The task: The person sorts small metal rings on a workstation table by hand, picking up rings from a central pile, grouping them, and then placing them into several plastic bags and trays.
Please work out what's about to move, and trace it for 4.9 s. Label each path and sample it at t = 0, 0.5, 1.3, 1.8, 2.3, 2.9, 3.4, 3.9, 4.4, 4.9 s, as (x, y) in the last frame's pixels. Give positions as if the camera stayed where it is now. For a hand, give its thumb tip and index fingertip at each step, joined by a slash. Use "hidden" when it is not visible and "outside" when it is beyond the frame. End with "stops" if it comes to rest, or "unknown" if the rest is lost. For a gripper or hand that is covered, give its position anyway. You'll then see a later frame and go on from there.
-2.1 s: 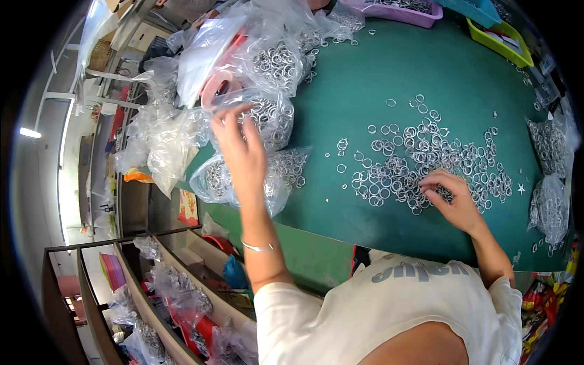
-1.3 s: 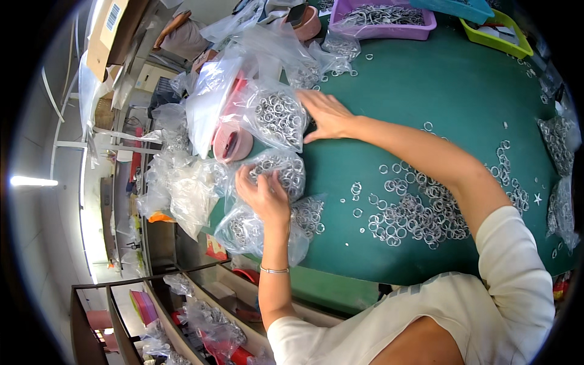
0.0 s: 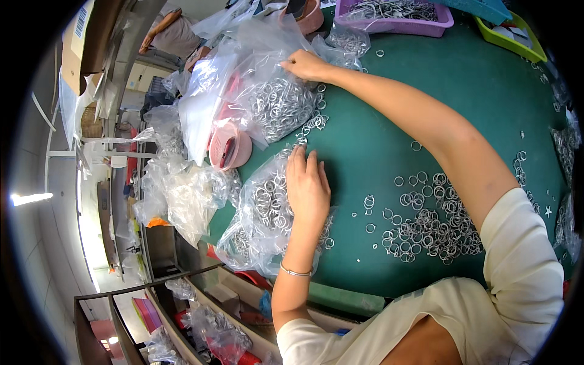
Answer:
clear plastic bag of metal rings: (272, 196) (264, 200) (258, 196) (267, 191) (259, 199) (261, 168) (275, 170) (277, 153) (282, 143) (283, 144)
left hand: (318, 164)/(312, 151) (315, 168)/(308, 159) (300, 169)/(299, 164) (286, 169)/(287, 162) (293, 180)/(293, 171) (195, 176)/(201, 176) (217, 169)/(200, 169) (214, 144)/(210, 146) (245, 162)/(244, 157) (276, 148)/(273, 134)
right hand: (282, 66)/(289, 71) (308, 94)/(316, 88) (349, 183)/(333, 172) (339, 180)/(333, 174) (336, 191)/(336, 176) (254, 140)/(264, 144) (279, 144)/(287, 151) (273, 122)/(276, 133) (278, 124)/(281, 135) (272, 139)/(283, 116)

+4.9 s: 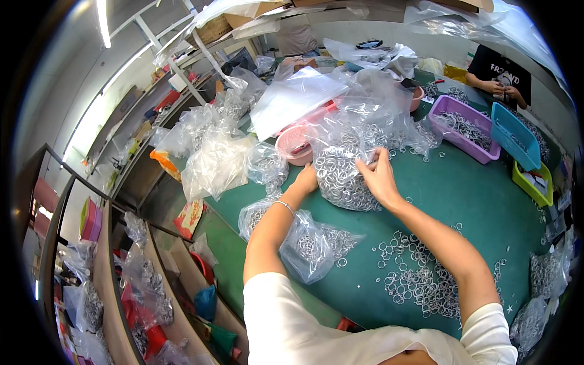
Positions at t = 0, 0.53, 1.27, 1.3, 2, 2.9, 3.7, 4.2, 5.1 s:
clear plastic bag of metal rings: (345, 172) (335, 164) (341, 174) stops
pile of loose metal rings: (422, 276) (422, 276) (438, 281) (438, 281) (449, 280) (445, 276) stops
left hand: (325, 173)/(329, 162) (321, 176)/(322, 165) (372, 266)/(379, 259) (379, 271)/(387, 263) (419, 294)/(430, 284) (411, 290)/(421, 284) (405, 283)/(411, 278) (410, 297)/(421, 287) (419, 284)/(423, 278)
right hand: (357, 160)/(370, 151) (340, 204)/(330, 181) (432, 306)/(437, 289) (434, 309)/(439, 293) (454, 294)/(460, 283) (457, 298)/(459, 294) (477, 305)/(473, 299) (445, 315)/(446, 310) (448, 307)/(449, 303)

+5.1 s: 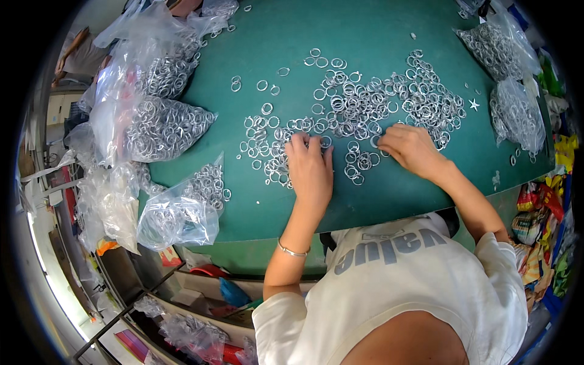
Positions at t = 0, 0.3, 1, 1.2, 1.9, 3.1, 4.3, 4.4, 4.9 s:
handful of metal rings: hidden (324, 153) (370, 203) (360, 192) (307, 206) (295, 204) (280, 202) (278, 202) (260, 201)
left hand: (323, 147)/(320, 138) (315, 155)/(318, 154) (357, 180)/(377, 184) (359, 176)/(378, 180) (318, 193)/(312, 186) (274, 189)/(296, 179) (299, 185)/(297, 180) (293, 194)/(289, 187) (267, 182)/(269, 182)
right hand: (384, 147)/(381, 142) (394, 133)/(388, 136) (382, 205)/(387, 198) (370, 221)/(368, 218) (345, 162)/(344, 159) (336, 158)/(339, 161) (300, 163)/(299, 157) (307, 163)/(305, 157) (318, 141)/(313, 127)

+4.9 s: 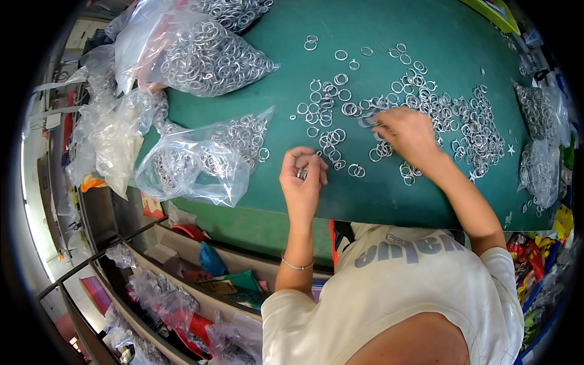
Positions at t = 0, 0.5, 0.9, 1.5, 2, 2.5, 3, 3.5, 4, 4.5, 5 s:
handful of metal rings: (302, 172) (311, 161) (308, 155) (303, 145) (308, 150) (312, 137) (316, 125) (319, 113) (337, 128) (357, 148) (397, 178)
small bunch of metal rings: hidden hidden hidden (367, 108) (375, 94) (383, 80) (387, 78) (391, 76) (380, 37) hidden hidden
pile of loose metal rings: (427, 114) (430, 107) (430, 107) (430, 107) (430, 107) (430, 107) (430, 107) (430, 107) (430, 107) (430, 107) (457, 119)
left hand: (316, 154)/(318, 155) (321, 154)/(311, 141) (331, 118)/(318, 102) (317, 133)/(317, 130) (323, 135)/(325, 133) (326, 110)/(325, 102) (332, 113)/(324, 104) (332, 110)/(326, 105) (315, 57)/(299, 52) (353, 121)/(374, 133) (390, 156)/(404, 157)
right hand: (379, 130)/(379, 115) (350, 145)/(351, 128) (355, 97)/(365, 101) (363, 114)/(366, 105) (356, 123)/(360, 108) (358, 80)/(358, 73) (373, 80)/(371, 65) (380, 52)/(366, 62) (370, 16)/(356, 27) (401, 125)/(401, 134) (415, 144)/(414, 118)

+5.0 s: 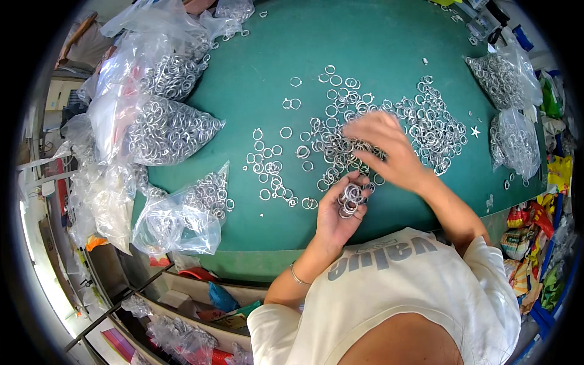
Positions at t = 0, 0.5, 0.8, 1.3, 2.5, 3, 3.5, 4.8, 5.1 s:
handful of metal rings: (350, 200) (361, 213) (363, 213) (360, 207) hidden (299, 116) (307, 105) (335, 162) (338, 172)
pile of loose metal rings: (388, 132) (377, 138) stops
left hand: (340, 181)/(354, 178) (358, 193)/(369, 195) (366, 193)/(374, 191) (365, 183)/(371, 185) (336, 118)/(325, 106) (322, 111)/(324, 114) (327, 98)/(327, 97) (327, 140)/(340, 145) (335, 150)/(345, 154)
right hand: (357, 166)/(350, 142) (408, 156)/(414, 137) (370, 143)/(370, 126) (376, 121)/(379, 111) (370, 86)/(376, 77) (384, 81)/(387, 77) (348, 84)/(356, 73) (364, 88)/(367, 76) (351, 48)/(353, 50)

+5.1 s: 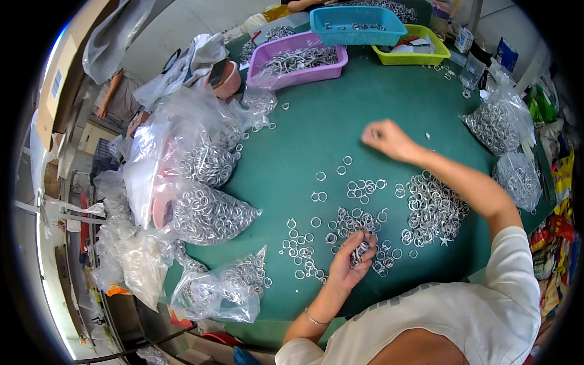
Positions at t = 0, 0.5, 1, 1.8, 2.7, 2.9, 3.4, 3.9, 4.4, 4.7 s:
pile of loose metal rings: (392, 217) (392, 217) (392, 217) (392, 217) (392, 217) (400, 213) (399, 205) stops
left hand: (357, 234)/(365, 236) (344, 227)/(355, 222) (347, 231)/(357, 227) (174, 127)/(176, 132) (232, 145)/(236, 139) (383, 265)/(392, 242) (332, 248)/(334, 229) (399, 241)/(405, 225) (403, 232)/(401, 227) (388, 219)/(396, 217)
right hand: (363, 139)/(365, 139) (335, 220)/(337, 214) (389, 249)/(384, 241) (422, 213)/(422, 212) (413, 228)/(418, 203) (411, 248)/(412, 223) (443, 202)/(448, 195) (453, 208)/(447, 201) (435, 214)/(440, 208) (426, 214)/(430, 210)

